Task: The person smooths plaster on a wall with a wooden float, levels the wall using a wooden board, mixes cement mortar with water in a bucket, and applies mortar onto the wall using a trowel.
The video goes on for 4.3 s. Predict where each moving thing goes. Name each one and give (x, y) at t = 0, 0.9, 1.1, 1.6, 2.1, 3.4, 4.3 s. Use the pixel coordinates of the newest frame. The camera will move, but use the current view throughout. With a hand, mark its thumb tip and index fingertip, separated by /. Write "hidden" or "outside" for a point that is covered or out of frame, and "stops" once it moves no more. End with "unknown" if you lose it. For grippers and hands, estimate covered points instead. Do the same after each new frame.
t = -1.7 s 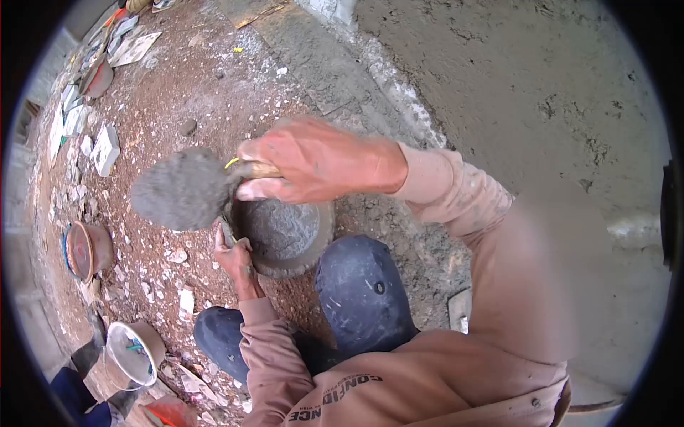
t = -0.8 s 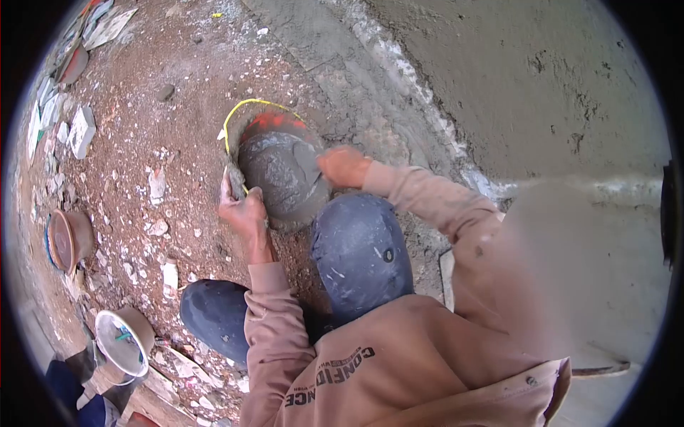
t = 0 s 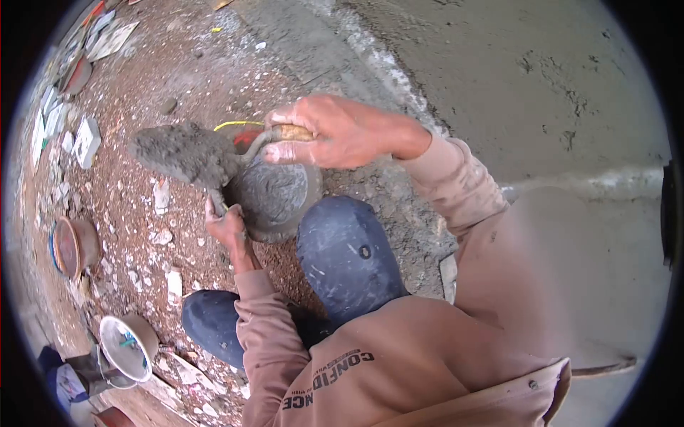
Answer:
steel trowel with wooden handle: (203, 157) (299, 195) (296, 182) (181, 108) (371, 36) outside (273, 157)
orange mortar bucket with yellow handle: (271, 188) (276, 182) (269, 182) (265, 181) (268, 170) (264, 165) (263, 179)
left hand: (235, 205)/(214, 188) (256, 200)/(231, 177) (242, 202)/(225, 184) (233, 208)/(214, 196) (245, 194)/(224, 178) (236, 192)/(222, 175) (235, 195)/(221, 179)
right hand: (281, 152)/(287, 140) (323, 200)/(329, 193) (328, 195)/(333, 185) (257, 88)/(263, 84) (402, 60)/(404, 62) outside (313, 163)/(318, 148)

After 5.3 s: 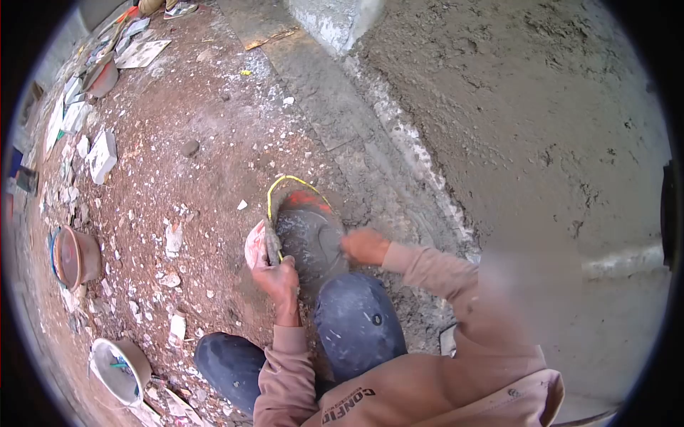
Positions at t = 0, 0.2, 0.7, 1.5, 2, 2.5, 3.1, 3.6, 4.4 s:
steel trowel with wooden handle: (329, 241) (316, 260) (260, 168) (335, 245) (316, 258) (317, 104) (353, 249) (323, 262) (510, 44)
orange mortar bucket with yellow handle: (301, 237) (296, 239) (291, 246) (302, 247) (294, 263) (291, 256) (305, 263) (295, 264) (290, 254)
left hand: (281, 257)/(262, 230) (269, 259)/(253, 239) (256, 263)/(247, 244) (278, 267)/(260, 240) (264, 278)/(250, 257) (256, 278)/(245, 261) (291, 278)/(270, 254) (266, 277)/(252, 259) (259, 280)/(247, 263)
right hand: (357, 249)/(358, 245) (351, 269)/(353, 259) (332, 174)/(332, 159) (359, 250)/(364, 246) (356, 275)/(361, 255) (402, 130)/(383, 136) (371, 258)/(376, 249) (357, 278)/(360, 260) (507, 67)/(500, 76)

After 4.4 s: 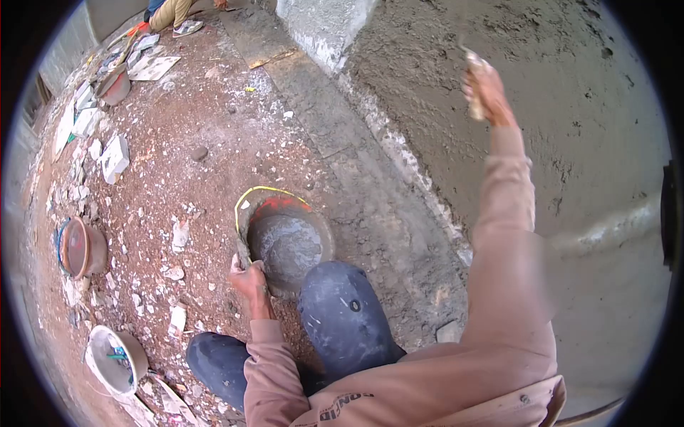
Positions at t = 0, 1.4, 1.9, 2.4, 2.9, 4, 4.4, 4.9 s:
steel trowel with wooden handle: (462, 43) (458, 68) (323, 252) (279, 223) (388, 33) (294, 242) (497, 116) (323, 249)
orange mortar bucket with yellow handle: (286, 241) (287, 245) (296, 248) (289, 247) (285, 242) (298, 256) (298, 251) (304, 250)
left hand: (257, 263)/(247, 248) (260, 262)/(250, 247) (283, 262)/(264, 239) (261, 260)/(248, 247) (259, 262)/(242, 247) (275, 263)/(258, 238) (273, 265)/(257, 243) (285, 270)/(270, 244)
right hand: (461, 63)/(458, 72) (474, 98)/(471, 103) (340, 258)/(343, 253) (325, 240)/(331, 219) (413, 53)/(411, 64) (355, 269)/(367, 249) (493, 142)/(490, 147) (340, 260)/(340, 258)

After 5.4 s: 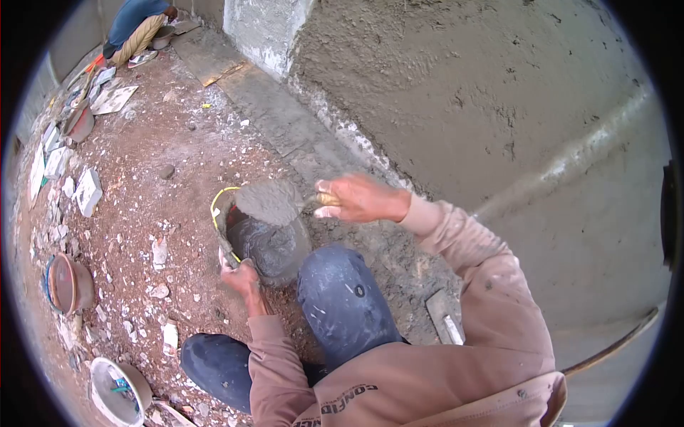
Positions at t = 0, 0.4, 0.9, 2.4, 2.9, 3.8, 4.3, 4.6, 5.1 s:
steel trowel with wooden handle: (276, 202) (406, 11) (286, 127) outside hidden outside hidden hidden hidden
orange mortar bucket with yellow handle: (264, 237) (257, 264) (137, 25) hidden hidden hidden hidden hidden hidden
left hand: (243, 259)/(231, 247) (234, 288)/(210, 262) unknown
right hand: (324, 216)/(329, 200) (421, 36)/(427, 49) (424, 203)/(384, 185) outside unknown

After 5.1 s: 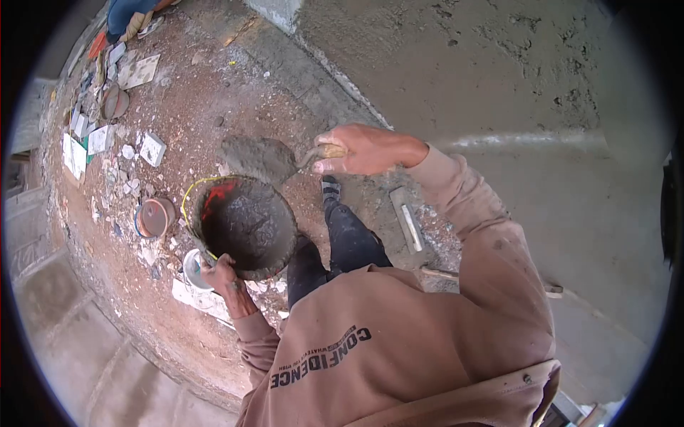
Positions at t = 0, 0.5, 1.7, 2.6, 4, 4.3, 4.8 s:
steel trowel with wooden handle: (269, 160) (406, 79) (224, 175) (291, 123) (226, 60) (307, 1) (249, 143)
orange mortar bucket with yellow handle: (244, 226) (253, 231) (224, 197) (244, 185) (215, 130) (225, 136) (221, 155)
left hand: (228, 258)/(213, 247) (231, 260)/(218, 249) (206, 225)/(191, 208) (225, 216)/(210, 199) (199, 157)/(186, 149) (210, 161)/(195, 156) (207, 182)/(193, 165)
right hand: (323, 167)/(321, 151) (441, 125)/(446, 119) (260, 181)/(262, 162) (326, 133)/(329, 123) (253, 53)/(260, 55) (309, 7)/(313, 13) (266, 153)/(265, 145)

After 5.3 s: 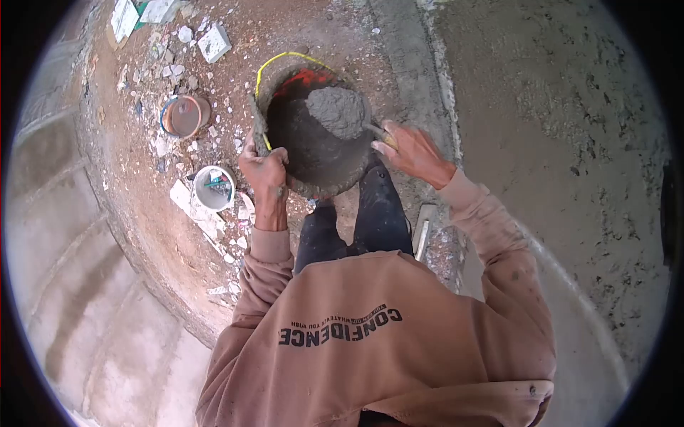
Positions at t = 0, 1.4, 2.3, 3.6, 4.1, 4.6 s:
steel trowel with wooden handle: (343, 113) (344, 202) (486, 37) (315, 187) (368, 17) (507, 107)
orange mortar bucket with yellow handle: (314, 130) (315, 225) (317, 126) (299, 191) (299, 128) (301, 167)
left hand: (282, 152)/(270, 125) (302, 238)/(296, 201) (282, 160)/(269, 136) (263, 207)/(248, 170) (262, 166)/(247, 141) (263, 199)/(245, 168)
right hand: (379, 145)/(388, 132) (361, 215)/(366, 200) (496, 43)/(491, 51) (345, 214)/(354, 195) (432, 46)/(432, 48) (524, 168)/(516, 161)

